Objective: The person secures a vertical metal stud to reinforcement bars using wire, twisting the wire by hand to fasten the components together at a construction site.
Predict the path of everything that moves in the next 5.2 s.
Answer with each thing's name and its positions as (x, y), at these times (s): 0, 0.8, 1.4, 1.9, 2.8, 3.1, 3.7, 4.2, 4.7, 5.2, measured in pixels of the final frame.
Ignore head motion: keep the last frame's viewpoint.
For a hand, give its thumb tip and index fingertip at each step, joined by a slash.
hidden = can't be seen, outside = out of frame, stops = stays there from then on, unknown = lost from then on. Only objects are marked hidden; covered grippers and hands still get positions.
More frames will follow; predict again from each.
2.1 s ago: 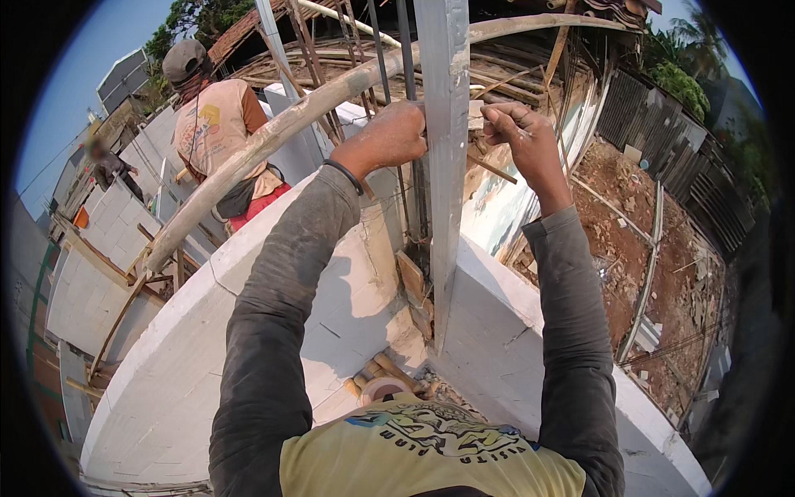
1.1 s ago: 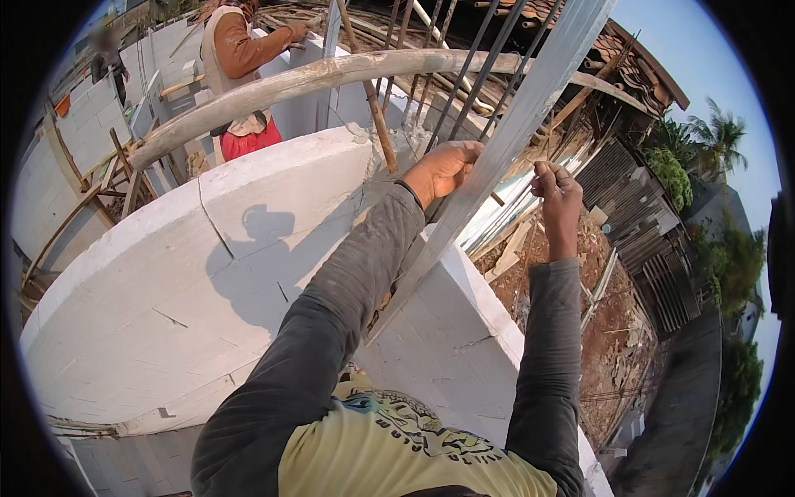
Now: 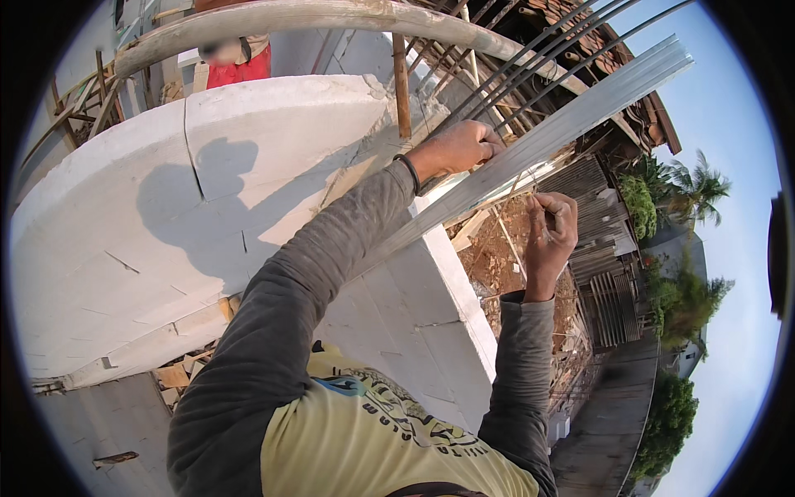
thin metal tie wire: (518, 178) (486, 146) (507, 153) (510, 156) (512, 157) (513, 156) (512, 158) (504, 153) (485, 157) (491, 152)
left hand: (498, 153)/(496, 153) (499, 147)/(500, 152) (495, 149)/(498, 149) (495, 150)/(493, 140) (496, 149)/(494, 138) (490, 152)/(497, 142) (494, 153)/(494, 154) (489, 150)/(480, 154) (481, 140)/(470, 145) (484, 144)/(480, 147)
right hand: (532, 199)/(539, 200) (500, 160)/(504, 159) (502, 136)/(510, 133) (505, 144)/(507, 136) (508, 145)/(518, 128) (509, 147)/(520, 125) (508, 146)/(514, 128) (524, 127)/(528, 107) (540, 230)/(552, 220) (500, 174)/(506, 159)

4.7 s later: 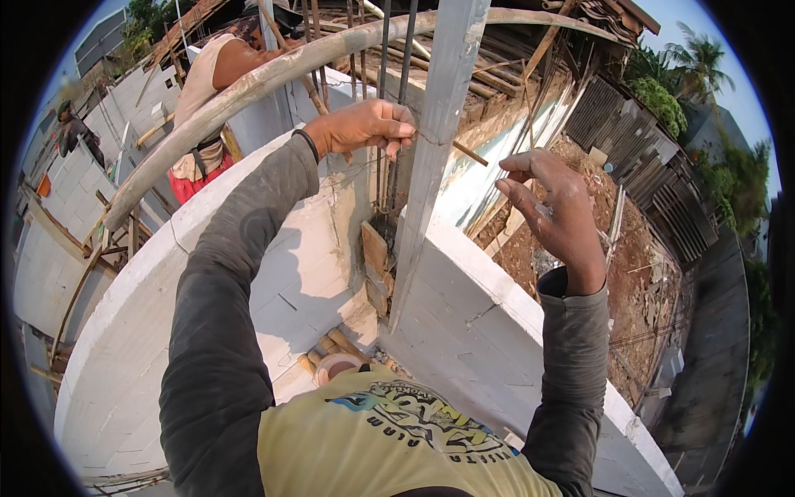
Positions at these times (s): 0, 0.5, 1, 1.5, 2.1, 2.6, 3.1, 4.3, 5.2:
thin metal tie wire: (429, 139) (426, 133) (431, 130) (443, 136) (443, 138) (436, 124) (446, 124) (458, 162) hidden
left hand: (414, 127)/(411, 136) (417, 129)/(420, 133) (428, 121)/(427, 130) (428, 121)/(426, 123) (425, 122)/(423, 134) (410, 112)/(415, 123) (411, 97)/(421, 109) (327, 80)/(321, 89) (338, 82)/(331, 83)
right hand: (502, 185)/(511, 168) (443, 150)/(434, 133) (446, 147)/(437, 134) (441, 152)/(475, 109) (447, 147)/(451, 127) (466, 140)/(474, 136) (503, 129)/(500, 127) (480, 145)/(463, 148) (469, 143)/(456, 145)

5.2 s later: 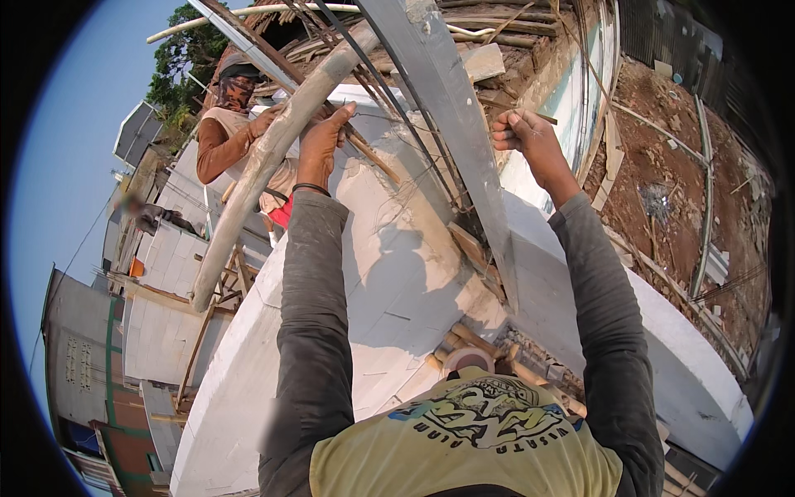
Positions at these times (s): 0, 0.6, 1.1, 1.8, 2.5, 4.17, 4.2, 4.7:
thin metal tie wire: hidden hidden hidden (490, 119) (495, 134) stops
left hand: (350, 107)/(346, 110) (355, 110)/(342, 115) (331, 121)/(327, 124) (320, 128)/(326, 130) (393, 128)/(395, 130) (454, 135)/(460, 135) (453, 136)/(460, 135) (447, 134)/(454, 130)
right hand: (512, 115)/(500, 121) (518, 124)/(503, 129) (520, 102)/(508, 102) (504, 129)/(501, 120) (513, 134)/(511, 129) (505, 147)/(507, 137) (505, 146)/(506, 136) (511, 126)/(511, 120)

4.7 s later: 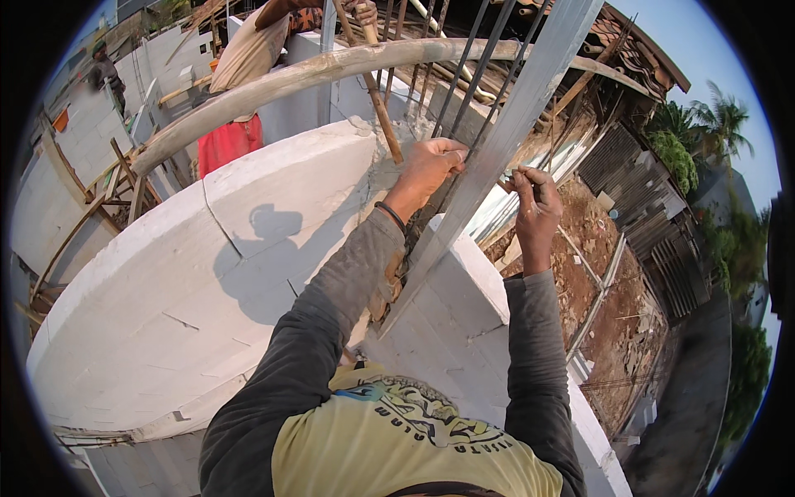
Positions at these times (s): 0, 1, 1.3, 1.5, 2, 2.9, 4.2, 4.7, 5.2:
thin metal tie wire: (497, 175) (503, 179) (495, 184) (488, 172) (479, 155) (474, 152) (470, 149) (481, 141) (449, 136)
left hand: (465, 153)/(467, 153) (470, 134)/(477, 142) (469, 141)/(478, 145) (469, 142)/(479, 145) (472, 148)/(483, 145) (475, 162)/(477, 148) (475, 151)/(481, 148) (491, 156)/(492, 156) (481, 156)/(486, 150)
right hand: (518, 176)/(519, 172) (515, 191)/(519, 183) (501, 188)/(503, 175) (496, 177)/(497, 168) (485, 165)/(483, 156) (480, 163)/(481, 159) (481, 153)/(476, 145) (516, 194)/(513, 187) (482, 137)/(477, 131)

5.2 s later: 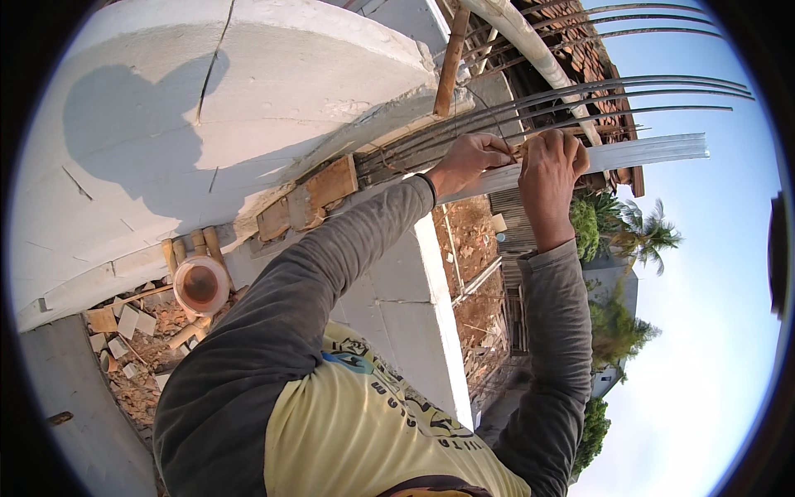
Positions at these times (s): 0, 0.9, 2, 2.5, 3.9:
left hand: (510, 160)/(512, 157) (512, 154)/(515, 151) (517, 153)/(518, 147) (520, 144)/(517, 149) (521, 147)/(507, 148)

